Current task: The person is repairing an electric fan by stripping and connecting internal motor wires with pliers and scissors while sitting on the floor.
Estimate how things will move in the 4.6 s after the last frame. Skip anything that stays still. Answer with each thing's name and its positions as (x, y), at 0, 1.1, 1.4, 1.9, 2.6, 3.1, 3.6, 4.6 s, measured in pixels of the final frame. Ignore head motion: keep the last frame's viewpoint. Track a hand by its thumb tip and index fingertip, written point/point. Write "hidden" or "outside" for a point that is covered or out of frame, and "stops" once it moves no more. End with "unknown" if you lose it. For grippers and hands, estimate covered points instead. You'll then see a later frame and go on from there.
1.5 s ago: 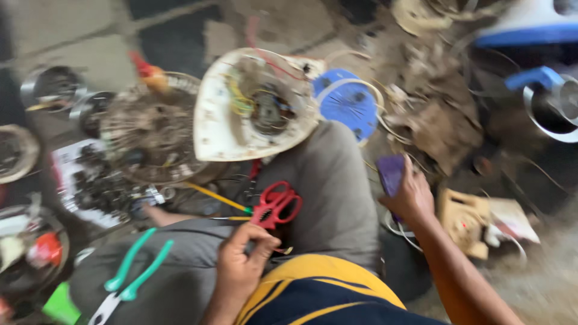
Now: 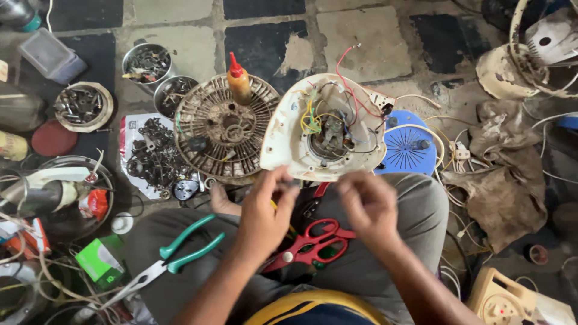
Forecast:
left hand: (293, 190)/(288, 169) (294, 127)/(291, 125) (320, 178)/(319, 167) (52, 293)/(53, 300) (162, 257)/(179, 246) (155, 258)/(151, 255) (264, 163)/(260, 145) (336, 121)/(335, 116)
right hand: (346, 187)/(343, 184) (405, 133)/(403, 129) (335, 182)/(338, 176) (319, 218)/(315, 209) (287, 209)/(283, 201) (288, 222)/(287, 217) (317, 248)/(317, 241) (354, 139)/(349, 120)

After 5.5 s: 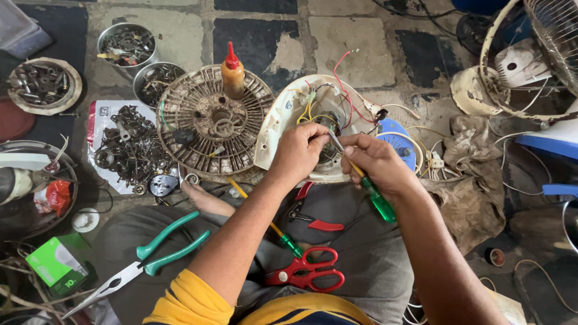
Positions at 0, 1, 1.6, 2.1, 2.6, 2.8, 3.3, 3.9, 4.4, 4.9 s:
red-handled wire stripper: (305, 212) (305, 212) (305, 212) (305, 212) (305, 212) (305, 212) (305, 212) (316, 224) (361, 207) (349, 158)
short green-handled screwdriver: (365, 182) (383, 219) (315, 247) (317, 286) stops
left hand: (326, 137)/(327, 133) (323, 135)/(323, 124) (324, 132)/(326, 118) (330, 133)/(328, 127) (317, 129)/(316, 132) (313, 126)/(314, 130) (302, 120)/(302, 123) (314, 129)/(314, 129) (319, 129)/(319, 130) (322, 129)/(323, 128)
right hand: (349, 148)/(339, 143) (380, 178)/(382, 167) (309, 251)/(305, 239) (336, 170)/(340, 158) (336, 128)/(330, 133) (334, 129)/(327, 132) (337, 136)/(333, 137) (324, 247)/(294, 200) (338, 219)/(356, 179) (329, 170)/(359, 140)

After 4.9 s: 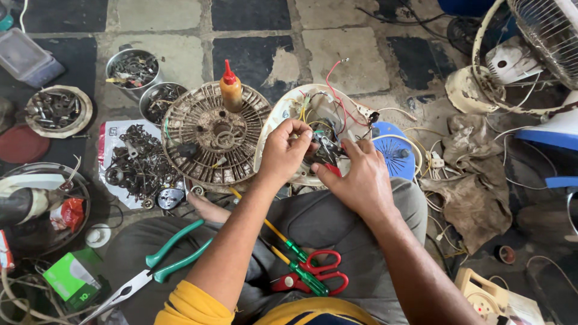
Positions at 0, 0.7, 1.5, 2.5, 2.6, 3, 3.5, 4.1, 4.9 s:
red-handled scissors: (309, 276) (309, 276) (309, 276) (378, 201) (359, 193) (360, 191) (373, 183) (360, 181) (359, 120)
red-handled wire stripper: (331, 157) (331, 155) (370, 235) (312, 240) stops
left hand: (310, 133)/(311, 133) (310, 136)/(307, 127) (252, 196)/(244, 198) (344, 277)/(341, 246) (357, 247)/(346, 213) (360, 210)/(353, 196) (358, 218)/(358, 186) (333, 203)/(341, 189) (310, 125)/(310, 119)
right hand: (316, 171)/(344, 141) (316, 169)/(341, 148) (362, 255)/(363, 210) (423, 214)/(413, 202) (413, 218)/(404, 205) (400, 191)/(418, 161) (386, 197)/(400, 149) (361, 176)/(354, 161) (340, 136)/(336, 120)

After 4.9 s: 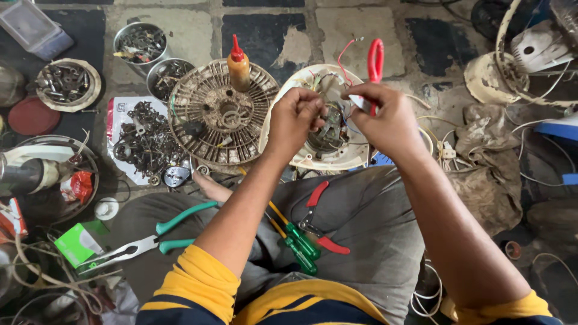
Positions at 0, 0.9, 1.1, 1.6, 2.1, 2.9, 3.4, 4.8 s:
red-handled scissors: (373, 95) (363, 87) (356, 88) (353, 90) (354, 85) (362, 102) (408, 68) (372, 92)
left hand: (321, 100)/(321, 94) (315, 108)/(319, 106) (317, 111)/(321, 109) (324, 114)/(324, 115) (323, 119)/(324, 118) (331, 109)/(327, 109) (326, 109)/(325, 107) (330, 119)/(332, 116)
right hand: (352, 111)/(349, 95) (339, 105)/(347, 87) (327, 110)/(340, 87) (325, 112)/(339, 92) (330, 120)/(340, 95) (334, 112)/(351, 105) (380, 69)/(391, 70) (339, 119)/(359, 92)

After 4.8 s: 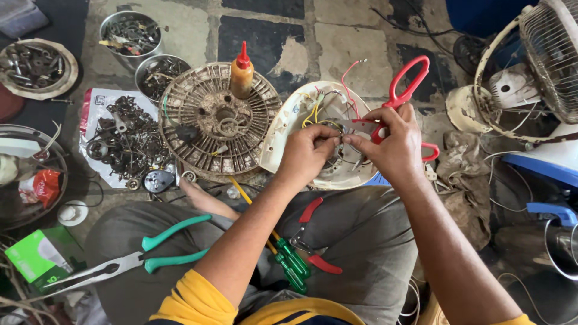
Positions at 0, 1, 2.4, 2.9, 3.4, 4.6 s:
red-handled scissors: (387, 122) (378, 111) (427, 105) (431, 110) (391, 118) (372, 117)
right hand: (346, 142)/(369, 118) (350, 149)/(356, 114) (372, 124)/(394, 113) (380, 123)/(400, 118) (352, 136)/(369, 112) (346, 150)/(352, 123)

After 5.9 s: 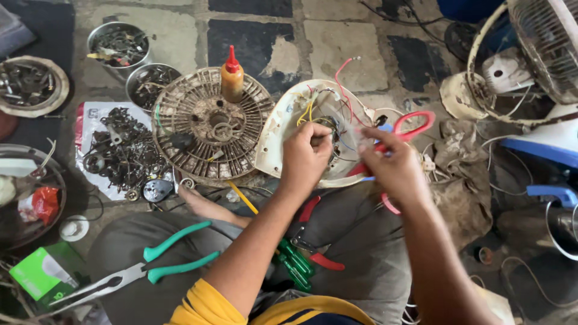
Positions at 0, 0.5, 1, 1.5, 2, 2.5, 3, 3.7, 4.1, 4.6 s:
red-handled scissors: (384, 152) (374, 150) (399, 138) (386, 112) (395, 101) (370, 105) (366, 113) (362, 118) (359, 120) (371, 109)
left hand: (328, 136)/(327, 131) (344, 141)/(341, 138) (334, 137)/(333, 133) (317, 130)/(322, 124) (321, 131)/(327, 124) (324, 137)/(329, 134) (325, 141)/(327, 137) (328, 147)/(333, 147) stops
right hand: (364, 149)/(366, 135) (347, 142)/(355, 140) (377, 127)/(378, 135) (350, 135)/(350, 115) (355, 111)/(355, 94) (355, 134)/(347, 114) (348, 139)/(345, 121) (345, 160)/(348, 134) (337, 157)/(341, 133) (346, 156)/(350, 123)

